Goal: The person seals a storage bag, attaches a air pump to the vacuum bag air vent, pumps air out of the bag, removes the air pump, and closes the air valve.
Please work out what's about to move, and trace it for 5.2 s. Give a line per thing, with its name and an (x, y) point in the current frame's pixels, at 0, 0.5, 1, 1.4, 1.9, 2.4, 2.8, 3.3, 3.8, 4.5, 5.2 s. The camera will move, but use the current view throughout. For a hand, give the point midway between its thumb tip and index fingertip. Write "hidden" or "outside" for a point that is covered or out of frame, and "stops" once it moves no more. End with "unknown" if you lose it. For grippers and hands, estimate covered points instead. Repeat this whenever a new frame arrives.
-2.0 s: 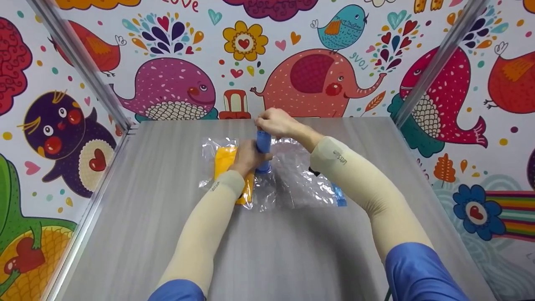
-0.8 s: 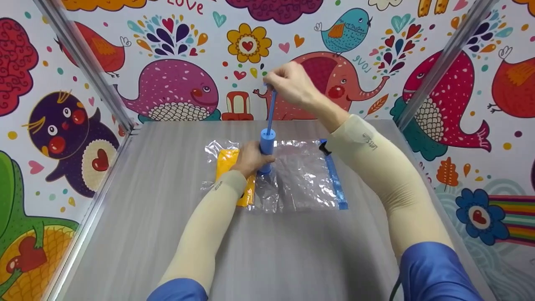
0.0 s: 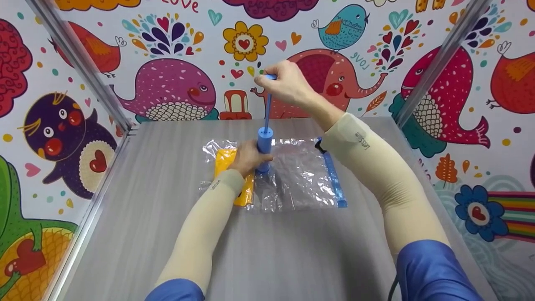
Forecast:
right hand: (265, 88) (260, 113) (258, 133) (257, 133) (259, 119) (263, 106) (264, 102) (262, 102) (258, 120) (258, 133) (260, 129)

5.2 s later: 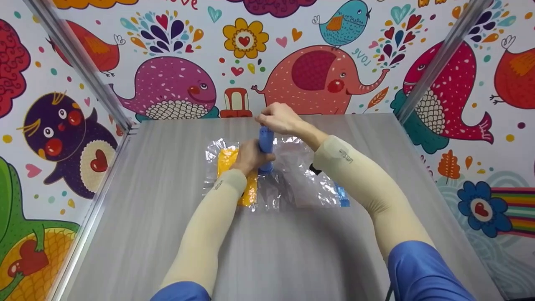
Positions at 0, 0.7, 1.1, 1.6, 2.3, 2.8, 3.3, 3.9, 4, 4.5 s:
left hand: (270, 157) (270, 155) (269, 155) (270, 156) (268, 151) (271, 155) (254, 160) (248, 176) stops
right hand: (261, 127) (258, 130) (260, 130) (262, 128) (259, 132) (262, 136) (262, 139) stops

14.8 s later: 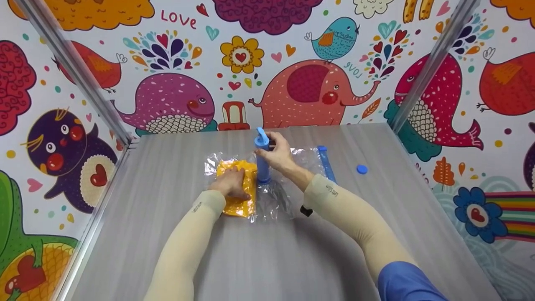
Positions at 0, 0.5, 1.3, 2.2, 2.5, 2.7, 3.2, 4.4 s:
blue hand air pump: (262, 157) (261, 157) (261, 157) (273, 150) (287, 147) (296, 141) (323, 139) (344, 143)
right hand: (258, 147) (255, 147) (256, 149) (272, 139) (286, 134) (296, 129) (325, 128) (345, 135)

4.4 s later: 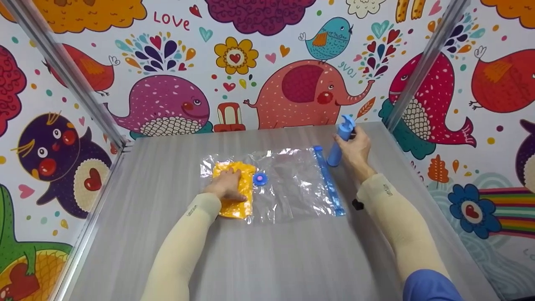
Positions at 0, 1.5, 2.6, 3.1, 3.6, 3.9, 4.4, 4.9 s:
round blue valve cap: hidden hidden (356, 168) (356, 168) (354, 168) (352, 170) (339, 171) (321, 172)
right hand: (341, 134) (345, 149) (357, 172) (357, 172) (354, 173) (351, 176) (335, 177) (320, 178)

